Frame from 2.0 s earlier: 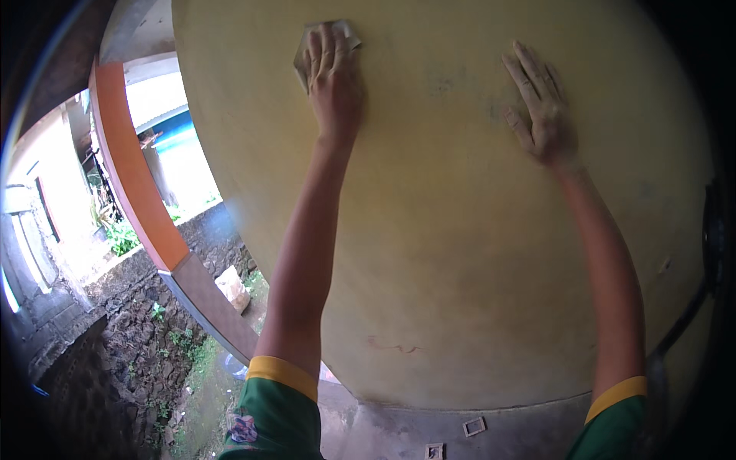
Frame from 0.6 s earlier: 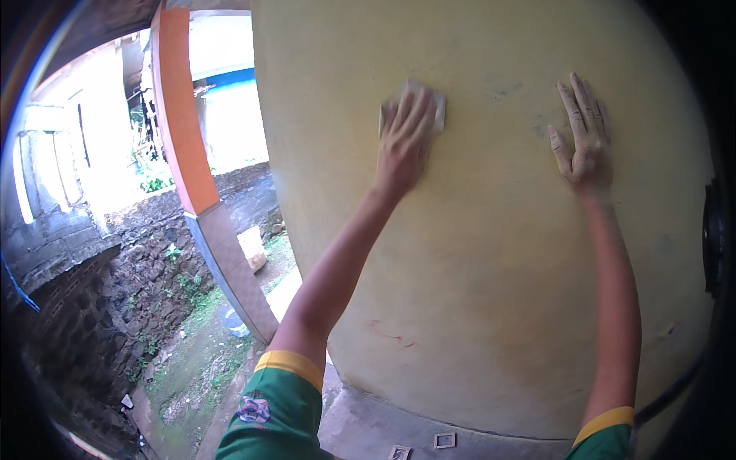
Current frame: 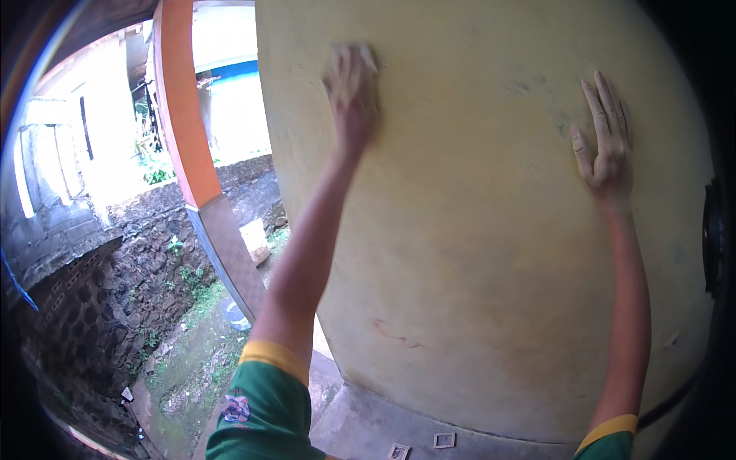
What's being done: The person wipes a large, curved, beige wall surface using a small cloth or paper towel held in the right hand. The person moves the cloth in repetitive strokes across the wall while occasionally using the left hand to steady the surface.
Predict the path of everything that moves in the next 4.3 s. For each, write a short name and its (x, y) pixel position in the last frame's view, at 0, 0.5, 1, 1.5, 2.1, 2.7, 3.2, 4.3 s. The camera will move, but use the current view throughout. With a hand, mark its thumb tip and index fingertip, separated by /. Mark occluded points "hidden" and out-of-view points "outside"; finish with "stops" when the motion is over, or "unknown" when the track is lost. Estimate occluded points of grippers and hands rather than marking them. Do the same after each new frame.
folded grey-beige sandpaper sheet: (353, 63) (308, 44) (388, 25) (441, 194) (399, 171) (334, 170) (281, 88) (265, 26)
left hand: (364, 82)/(361, 55) (330, 55)/(323, 33) (412, 48)/(411, 20) (451, 204)/(455, 177) (421, 187)/(420, 159) (350, 180)/(344, 156) (297, 95)/(289, 75) (286, 32)/(271, 16)
right hand: (582, 124)/(588, 82) (585, 126)/(590, 83) (585, 129)/(592, 86) (583, 123)/(593, 81) (592, 123)/(594, 84) (524, 123)/(525, 80) (398, 108)/(393, 61) (407, 107)/(398, 62)

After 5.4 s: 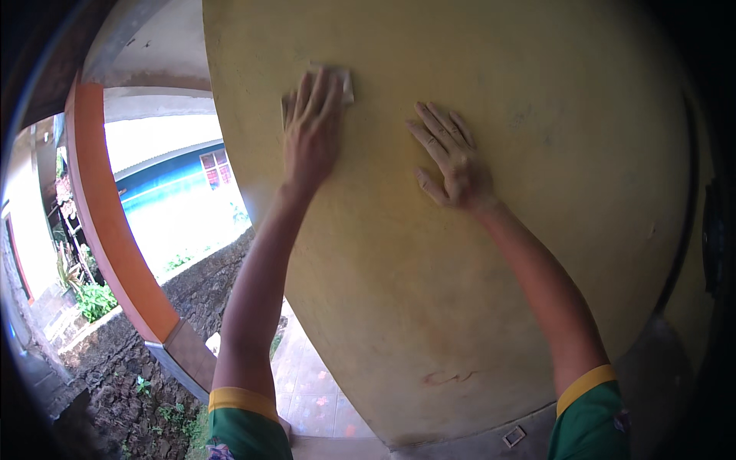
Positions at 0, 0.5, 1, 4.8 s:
folded grey-beige sandpaper sheet: (321, 92) (361, 171) (435, 130) (306, 231)
left hand: (337, 109)/(339, 78) (367, 184)/(378, 154) (438, 155)/(441, 124) (319, 248)/(312, 219)
right hand: (418, 168)/(411, 121) (448, 172)/(451, 122) (496, 135)/(508, 92) (464, 251)/(474, 206)

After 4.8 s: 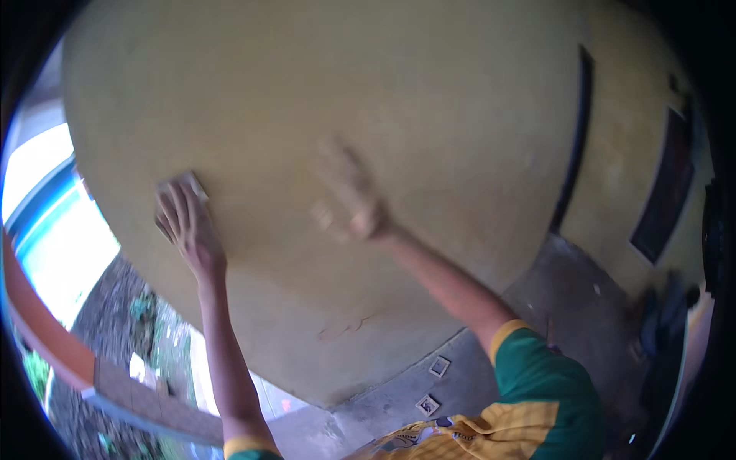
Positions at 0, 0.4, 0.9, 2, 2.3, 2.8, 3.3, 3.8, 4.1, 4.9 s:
folded grey-beige sandpaper sheet: (182, 193) (255, 206) (381, 48) (348, 164) (379, 71) (465, 49) (456, 51) (405, 127) (473, 1) (446, 53)
left hand: (196, 208)/(186, 180) (246, 247)/(247, 228) (188, 214)/(159, 189) unknown
right hand: (335, 188)/(337, 141) (262, 238)/(241, 206) (343, 68)/(363, 38) (336, 177)/(326, 155) (356, 88)/(359, 60) (443, 54)/(456, 35) (434, 58)/(438, 39) (403, 139)/(390, 118) (455, 7)/outside (437, 72)/(436, 47)

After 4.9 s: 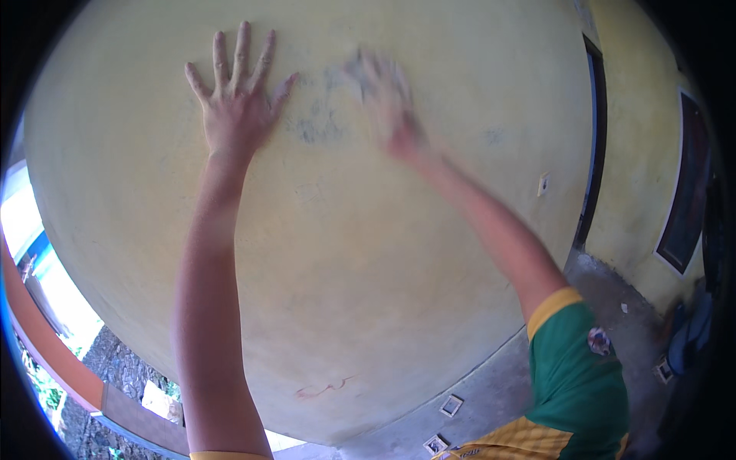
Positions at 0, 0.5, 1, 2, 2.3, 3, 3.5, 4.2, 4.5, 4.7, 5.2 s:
folded grey-beige sandpaper sheet: (368, 74) outside (400, 113) (337, 96) (371, 5) (405, 22) (432, 185) (440, 196) (382, 8) (385, 67) (361, 46)
right hand: (362, 102)/(353, 69) (370, 18)/outside (393, 133)/(382, 105) (342, 113)/(318, 86) (361, 29)/(350, 3) (390, 46)/(384, 18) (427, 199)/(417, 175) (442, 206)/(431, 183) (387, 35)/(374, 6) (392, 94)/(372, 67) (382, 79)/(359, 58)

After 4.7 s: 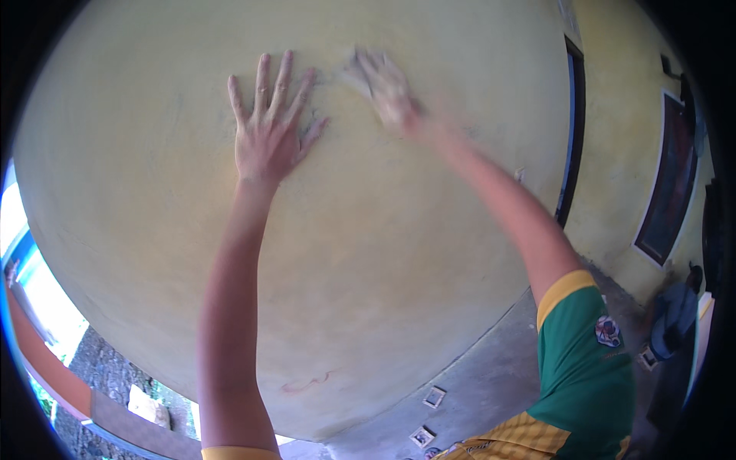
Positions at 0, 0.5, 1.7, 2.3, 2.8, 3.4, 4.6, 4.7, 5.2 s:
folded grey-beige sandpaper sheet: (361, 71) (339, 52) (399, 170) (390, 76) (428, 258) (345, 251) (178, 300) (144, 300) (208, 365)
left hand: (326, 115)/(317, 69) (380, 96)/(376, 41) (421, 197)/(393, 152) (419, 101)/(387, 49) (451, 280)/(423, 247) (374, 268)/(326, 237) (201, 319)/(159, 301) (163, 316)/(126, 300) (243, 388)/(212, 374)
right hand: (367, 97)/(349, 72) (358, 83)/(337, 63) (399, 203)/(382, 176) (384, 110)/(371, 82) (418, 276)/(412, 257) (336, 272)/(329, 246) (193, 323)/(171, 302) (164, 323)/(139, 303) (230, 376)/(217, 371)

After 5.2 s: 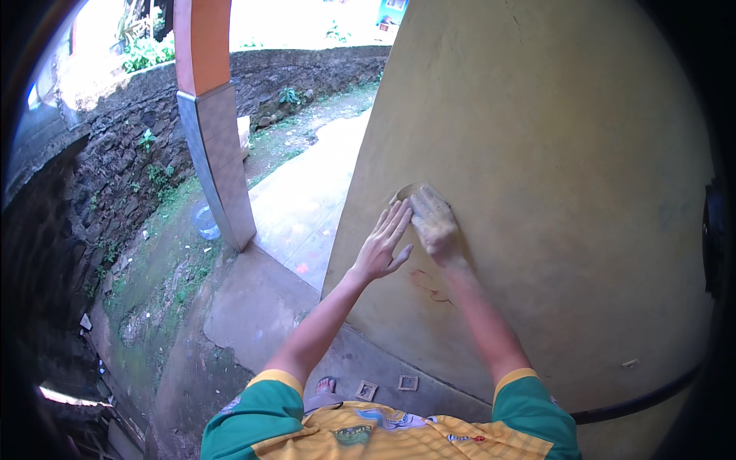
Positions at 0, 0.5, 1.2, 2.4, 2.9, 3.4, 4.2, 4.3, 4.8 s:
folded grey-beige sandpaper sheet: (411, 195) (498, 183) (404, 173) (396, 135) (399, 113) (406, 87) outside outside outside
left hand: (411, 243)/(406, 205) (489, 212)/(501, 176) (417, 182)/(411, 156) (401, 148)/(412, 127) (410, 122)/(420, 101) (424, 96)/(425, 69) outside (453, 4)/outside outside
right hand: (414, 223)/(411, 208) (502, 225)/(506, 214) (512, 210)/(538, 188) (479, 148)/(509, 129) (476, 149)/(504, 128) (477, 151)/(506, 130) stops

